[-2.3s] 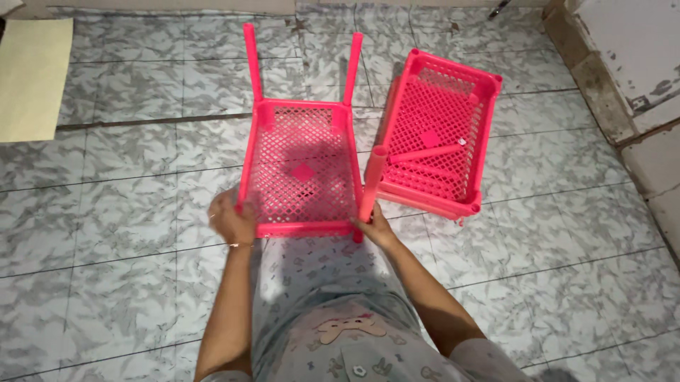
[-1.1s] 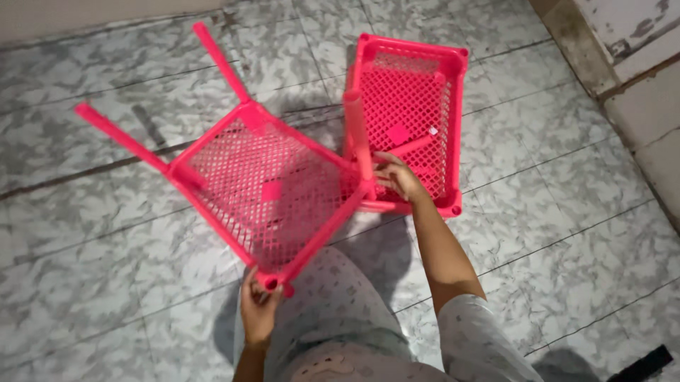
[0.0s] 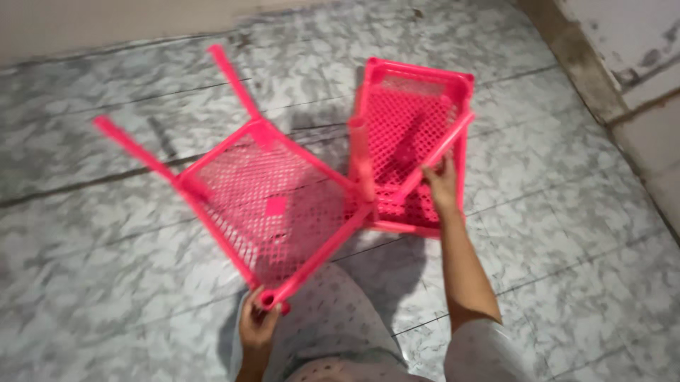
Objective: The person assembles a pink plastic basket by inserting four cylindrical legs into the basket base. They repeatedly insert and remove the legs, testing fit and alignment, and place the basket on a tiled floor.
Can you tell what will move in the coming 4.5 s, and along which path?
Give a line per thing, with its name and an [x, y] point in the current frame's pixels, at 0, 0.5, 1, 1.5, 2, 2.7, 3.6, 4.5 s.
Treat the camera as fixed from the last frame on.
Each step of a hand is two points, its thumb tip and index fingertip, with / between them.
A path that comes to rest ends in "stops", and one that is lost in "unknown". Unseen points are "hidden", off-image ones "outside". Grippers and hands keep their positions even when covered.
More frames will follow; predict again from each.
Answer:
pink mesh basket base with legs: [274, 206] [263, 223] stops
pink cylindrical leg: [435, 155] [281, 192] [254, 206] [259, 216] [259, 219] stops
left hand: [277, 308]/[262, 291] [273, 286]/[259, 269] [272, 277]/[257, 261] [272, 274]/[259, 261] stops
right hand: [422, 164]/[440, 143] [274, 246]/[264, 224] [246, 246]/[243, 224] [247, 256]/[244, 231] [235, 258]/[237, 233] [250, 260]/[241, 236] [257, 253]/[246, 234] [255, 259]/[243, 237]

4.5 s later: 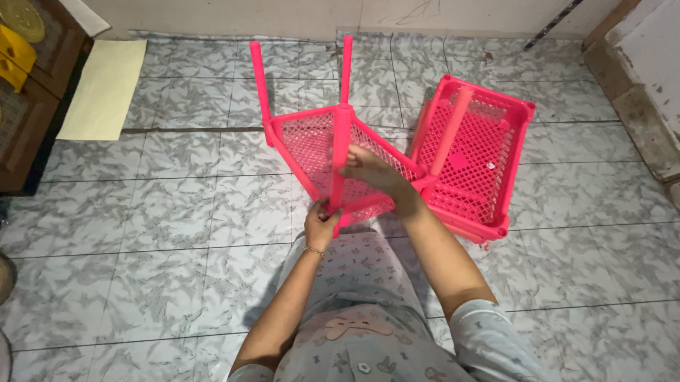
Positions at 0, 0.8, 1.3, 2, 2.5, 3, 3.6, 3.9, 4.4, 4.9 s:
pink mesh basket base with legs: [341, 167] [342, 168] [340, 169] [340, 165] [332, 166] [320, 131] [323, 121] [325, 122] [331, 125] [331, 125]
pink cylindrical leg: [340, 159] [343, 159] [339, 164] [330, 165] [313, 186] [275, 152] [273, 155] [279, 166] [288, 157] [288, 157]
pink mesh basket with white sticker: [466, 158] [466, 158] [466, 158] [466, 158] [466, 158] [466, 158] [466, 158] [466, 158] [466, 158] [455, 151]
left hand: [341, 211]/[331, 201] [341, 210]/[331, 202] [338, 212]/[328, 202] [325, 214]/[312, 202] [310, 219]/[285, 204] [282, 189]/[266, 173] [290, 181]/[279, 174] [291, 187]/[282, 179] [353, 202]/[345, 188] [402, 198]/[397, 184]
right hand: [342, 172]/[337, 155] [332, 173]/[338, 158] [333, 179]/[330, 166] [446, 158]/[454, 151] [402, 202]/[400, 193] [382, 178]/[383, 176] [369, 170]/[372, 166] [369, 177]/[371, 172] [458, 184]/[464, 178] [490, 208]/[501, 208]

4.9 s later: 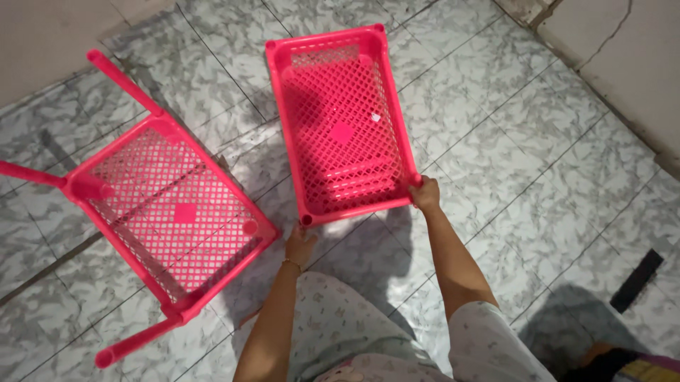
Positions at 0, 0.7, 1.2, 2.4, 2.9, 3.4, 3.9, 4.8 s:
pink mesh basket with white sticker: [342, 129] [346, 130] [348, 132] [350, 136] [346, 130] [350, 134] [351, 135] [362, 124]
left hand: [319, 231]/[305, 215] [320, 223]/[307, 214] [324, 213]/[307, 203] [323, 207]/[307, 202] [321, 211]/[305, 201] [322, 205]/[308, 198] [321, 206]/[313, 197] [343, 200]/[330, 191]
right hand: [407, 184]/[416, 177] [415, 176]/[418, 169] [414, 179]/[411, 173] [413, 175]/[415, 173] [405, 167]/[409, 161] [403, 174]/[405, 165] [411, 175]/[405, 162] [324, 152]/[330, 135]

